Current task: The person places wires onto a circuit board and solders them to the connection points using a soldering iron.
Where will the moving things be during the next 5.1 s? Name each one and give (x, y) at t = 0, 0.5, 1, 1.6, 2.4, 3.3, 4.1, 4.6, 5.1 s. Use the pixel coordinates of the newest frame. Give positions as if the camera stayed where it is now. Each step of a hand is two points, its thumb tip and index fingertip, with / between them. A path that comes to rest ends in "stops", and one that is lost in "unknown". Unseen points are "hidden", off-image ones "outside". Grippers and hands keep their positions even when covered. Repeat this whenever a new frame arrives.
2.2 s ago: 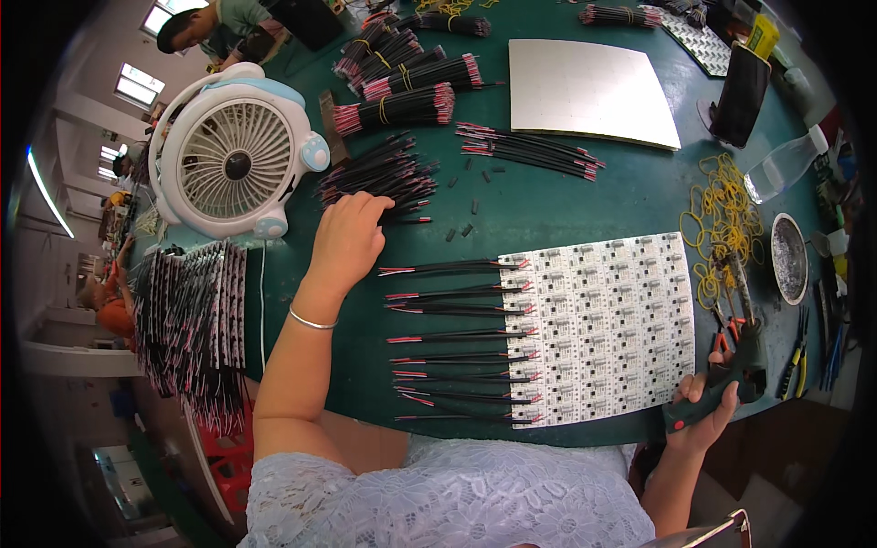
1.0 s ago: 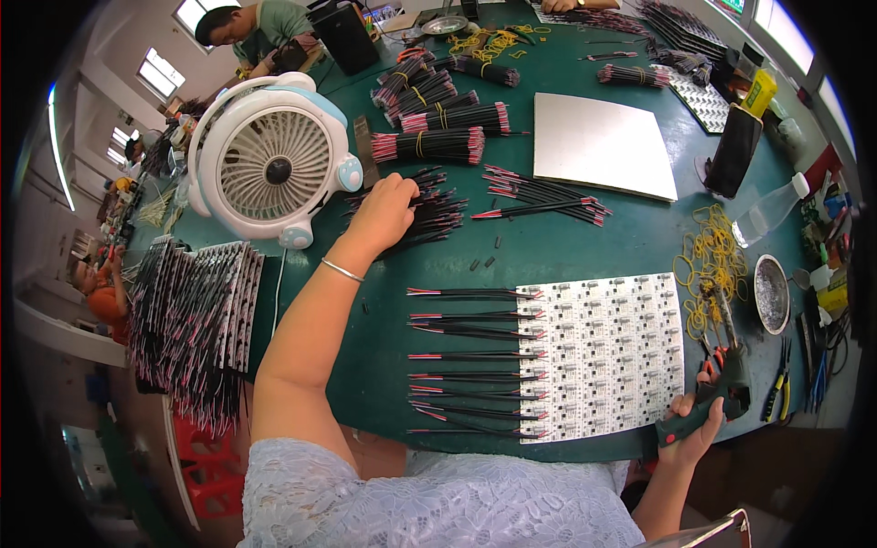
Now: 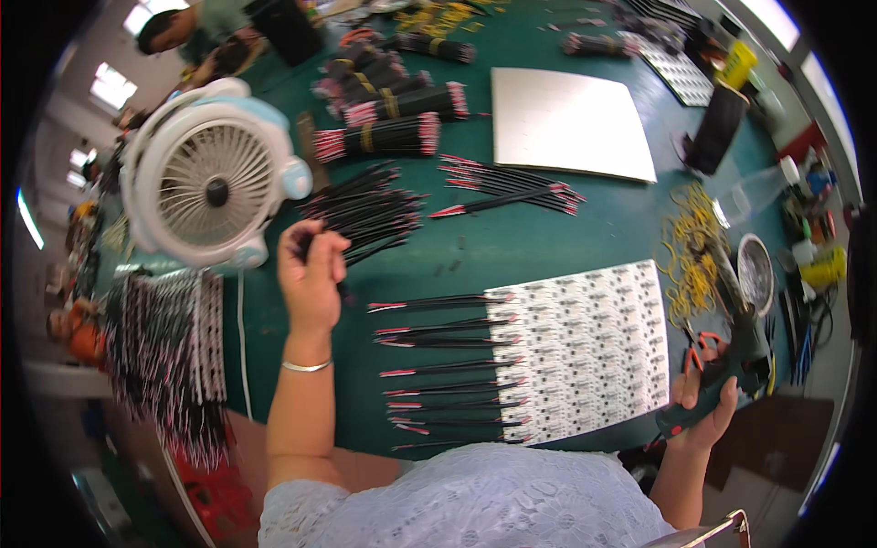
green soldering gun: (744, 349) (672, 356) (627, 378) (619, 377) (636, 380) (665, 363) (634, 400) (618, 401) (629, 407)
bunch of thin black wires: (310, 244) (449, 301) (456, 304) (455, 298) (455, 299) (453, 297) (462, 323) stops
left hand: (324, 234)/(318, 221) (490, 314)/(509, 295) (496, 306)/(509, 293) (496, 307)/(506, 291) (497, 309)/(510, 294) (497, 314)/(513, 297) (497, 332)/(512, 317) (502, 330)/(509, 316) (498, 330)/(499, 323)
right hand: (733, 381)/(720, 339) (645, 391)/(643, 346) (604, 409)/(603, 385) (595, 410)/(595, 388) (606, 411)/(606, 390) (641, 394)/(640, 357) (606, 430)/(607, 403) (595, 434)/(600, 405) (604, 442)/(611, 407)

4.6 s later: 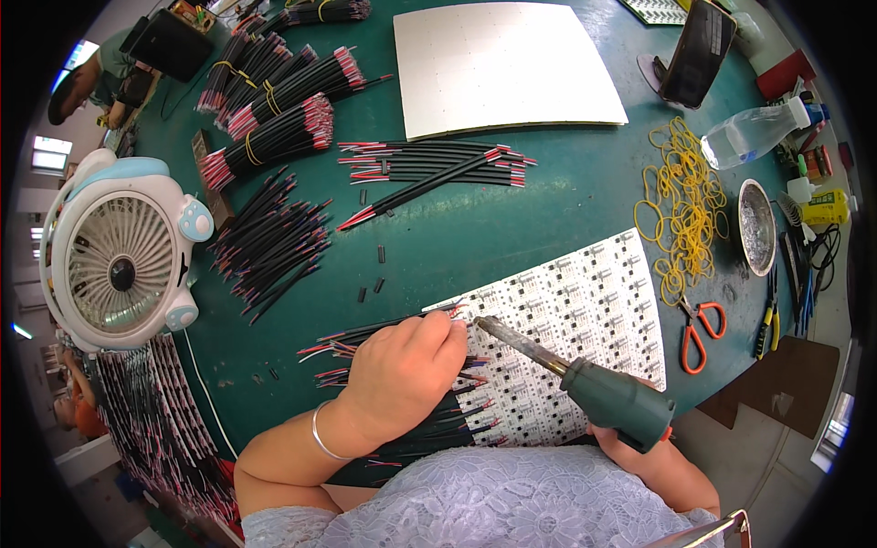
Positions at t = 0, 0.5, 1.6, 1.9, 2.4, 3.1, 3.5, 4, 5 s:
green soldering gun: (604, 393) (618, 401) (652, 385) (643, 407) (632, 408) (612, 417) (601, 418) (617, 417) (657, 413)
bunch of thin black wires: (401, 355) (404, 353) (404, 368) (406, 382) (407, 376) (407, 382) (407, 384) (404, 383) (421, 420)
left hand: (450, 349)/(454, 332) (445, 349)/(444, 343) (449, 358)/(462, 337) (447, 379)/(456, 363) (437, 373)/(459, 353) (445, 380)/(467, 359) (444, 376)/(465, 356) (450, 376)/(466, 359) (459, 411)/(470, 391)
right hand: (583, 433)/(585, 402) (593, 444)/(597, 404) (617, 428)/(615, 386) (611, 438)/(609, 407) (599, 441)/(597, 420) (599, 443)/(597, 420) (595, 443)/(590, 421) (600, 441)/(599, 417) (622, 454)/(612, 406)

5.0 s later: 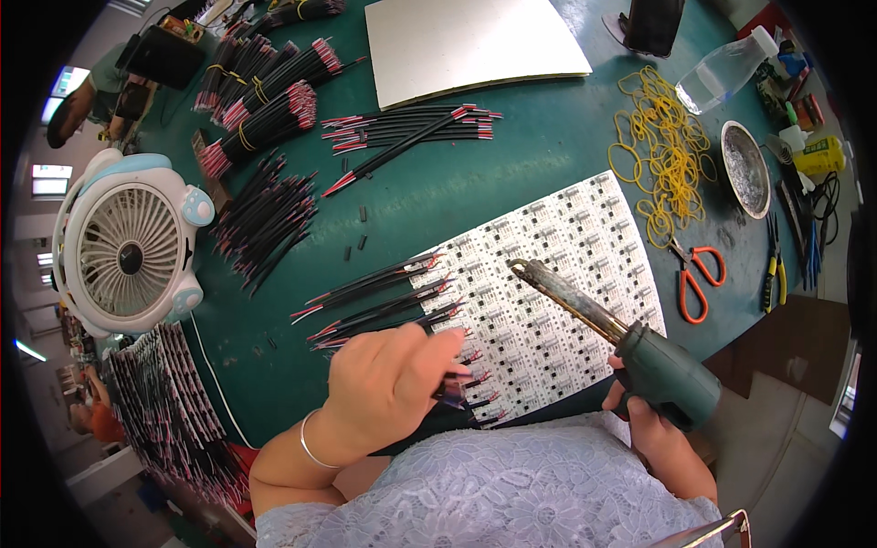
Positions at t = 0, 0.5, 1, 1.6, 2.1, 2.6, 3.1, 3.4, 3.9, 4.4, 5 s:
green soldering gun: (656, 364) (637, 378) (611, 386) (597, 392) (613, 387) (601, 386) (617, 386) (610, 386) (625, 387) (619, 397) (600, 408)
bunch of thin black wires: (404, 373) (408, 363) (406, 360) (405, 360) (405, 358) (405, 360) (406, 359) (403, 354) (403, 356) (411, 373) (414, 371)
left hand: (445, 365)/(449, 339) (445, 351)/(451, 327) (441, 363)/(457, 331) (438, 365)/(457, 329) (438, 367)/(459, 331) (441, 361)/(459, 331) (447, 352)/(449, 341) (440, 358)/(458, 331) (448, 356)/(460, 335) (446, 367)/(468, 349) (457, 365)/(471, 351)
right hand: (621, 409)/(609, 360) (606, 408)/(603, 386) (597, 417)/(597, 386) (587, 426)/(592, 385) (600, 412)/(597, 385) (588, 420)/(588, 391) (593, 420)/(590, 394) (590, 424)/(588, 397) (595, 419)/(593, 392) (596, 427)/(596, 402) (590, 439)/(592, 400)

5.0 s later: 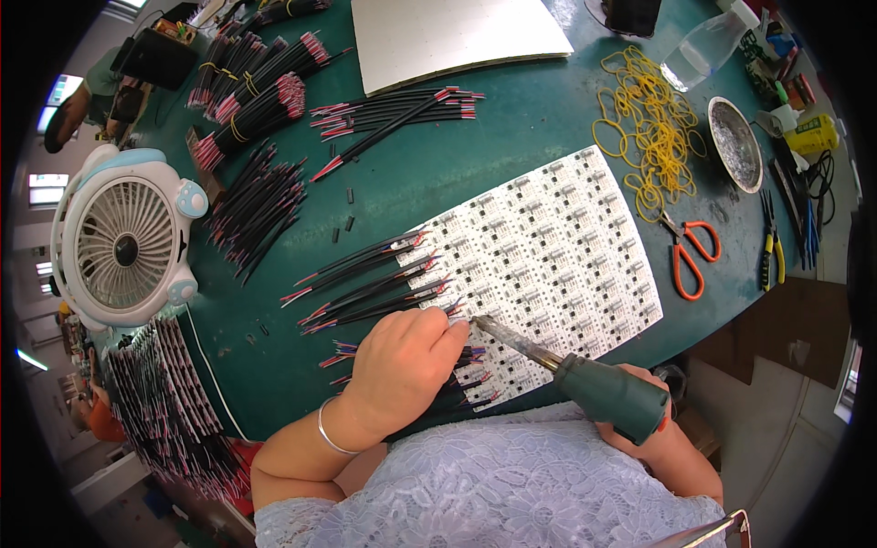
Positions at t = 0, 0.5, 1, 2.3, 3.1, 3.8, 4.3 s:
green soldering gun: (599, 389) (610, 389) (602, 392) (610, 397) (599, 402) (608, 400) (609, 406)
bunch of thin black wires: (406, 352) (408, 353) (409, 349) (414, 379) stops
left hand: (449, 345)/(462, 330) (442, 348)/(463, 330) (449, 349)/(463, 333) (452, 364)/(467, 348) stops
right hand: (589, 421)/(590, 380) (600, 413)/(593, 391) (595, 418)/(589, 388) (588, 427)/(589, 403) stops

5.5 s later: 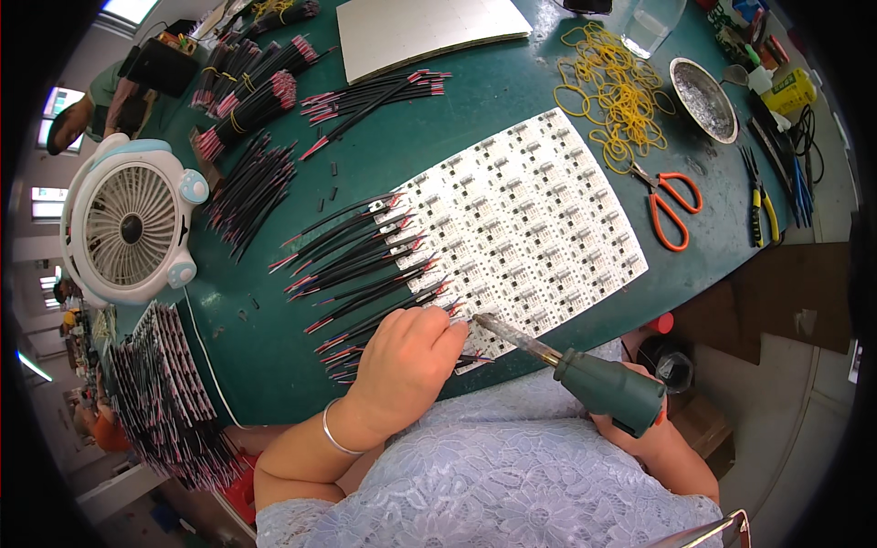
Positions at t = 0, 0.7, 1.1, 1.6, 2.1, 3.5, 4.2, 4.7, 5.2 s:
green soldering gun: (598, 384) (606, 381) (598, 387) (640, 387) (620, 394) (608, 399) (693, 299) (695, 230) (699, 224)
bunch of thin black wires: (404, 358) (408, 356) (409, 358) (407, 355) (418, 367) (419, 374) hidden hidden hidden
left hand: (445, 347)/(461, 331) (444, 346)/(462, 333) (448, 350)/(459, 336) (450, 354)/(460, 332) (457, 364)/(470, 350) (457, 367)/(472, 353) (458, 362)/(466, 345) (327, 128)/(338, 90) (390, 115)/(407, 90)
right hand: (588, 410)/(587, 384) (591, 411)/(590, 387) (590, 415)/(586, 393) (610, 412)/(606, 394) (599, 423)/(597, 404) (595, 427)/(597, 400) (671, 343)/(663, 295) (682, 274)/(672, 236) (686, 260)/(674, 229)

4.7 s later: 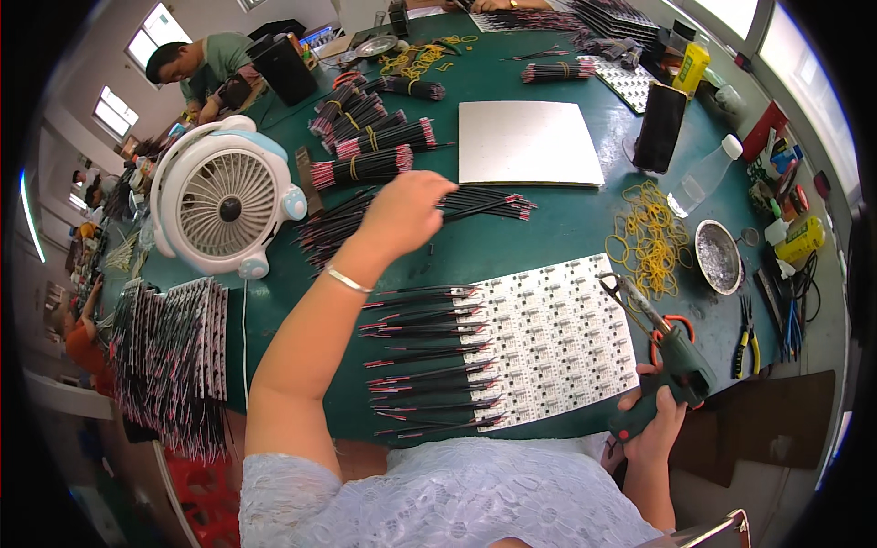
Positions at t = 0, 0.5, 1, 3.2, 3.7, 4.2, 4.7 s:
green soldering gun: (680, 360) (685, 356) (690, 346) hidden hidden hidden (722, 286)
bunch of black wires with red tips: (477, 201) (473, 201) (475, 203) hidden hidden hidden (479, 230)
left hand: (432, 212)/(450, 186) (477, 217)/(496, 201) (502, 200)/(503, 189) unknown
right hand: (662, 391)/(662, 363) (667, 382)/(665, 358) (675, 367)/(672, 345) (630, 266)/(613, 253) (626, 256)/(608, 246) (622, 247)/(605, 239) (705, 313)/(699, 284)

